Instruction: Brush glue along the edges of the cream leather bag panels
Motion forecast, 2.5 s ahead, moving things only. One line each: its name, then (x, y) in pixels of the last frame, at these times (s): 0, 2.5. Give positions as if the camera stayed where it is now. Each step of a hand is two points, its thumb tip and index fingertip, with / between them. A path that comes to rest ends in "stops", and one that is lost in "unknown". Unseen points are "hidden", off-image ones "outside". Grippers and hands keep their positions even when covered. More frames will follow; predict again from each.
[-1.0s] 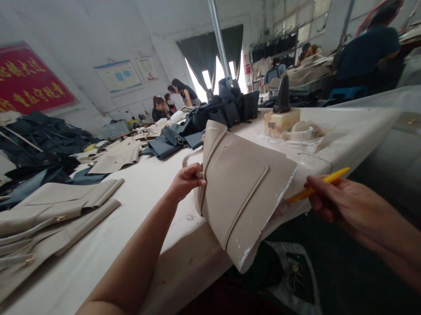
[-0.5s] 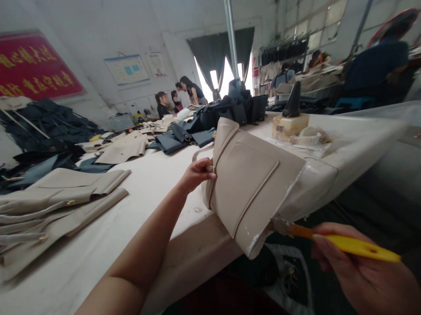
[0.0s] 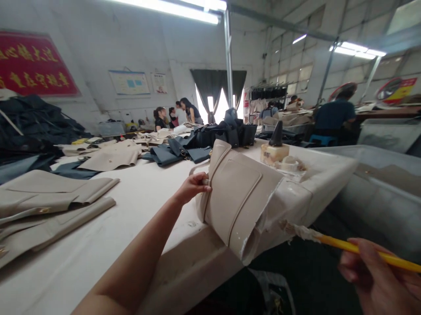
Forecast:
yellow-handled glue brush: (345, 246) (300, 169)
left hand: (213, 189)/(205, 185) (216, 193)/(214, 187)
right hand: (353, 238)/(351, 246) (302, 171)/(305, 174)

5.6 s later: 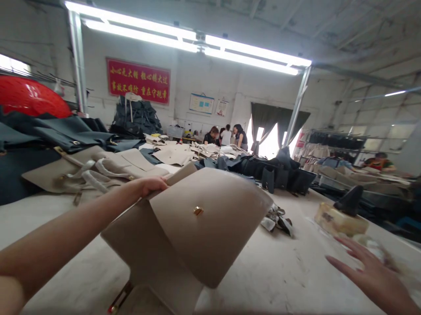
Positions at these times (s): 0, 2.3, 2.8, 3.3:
cream leather handbag: (194, 227) (192, 250) (192, 241) (189, 249)
small grey-white rag: (268, 223) (258, 220) (264, 230) (257, 220)
left hand: (174, 195)/(177, 190) (171, 211)/(169, 211) (172, 211)/(164, 210) (173, 211)/(170, 211)
right hand: (331, 255)/(334, 241) (265, 219)/(261, 229) (267, 232)/(259, 234) (259, 221)/(257, 215)

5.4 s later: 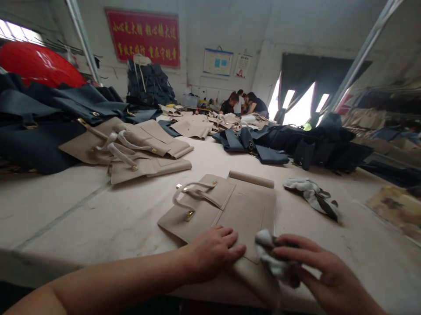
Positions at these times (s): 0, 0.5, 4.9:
small grey-white rag: (276, 257) (283, 188) hidden
right hand: (291, 260)/(272, 256) (289, 186)/(282, 184) unknown

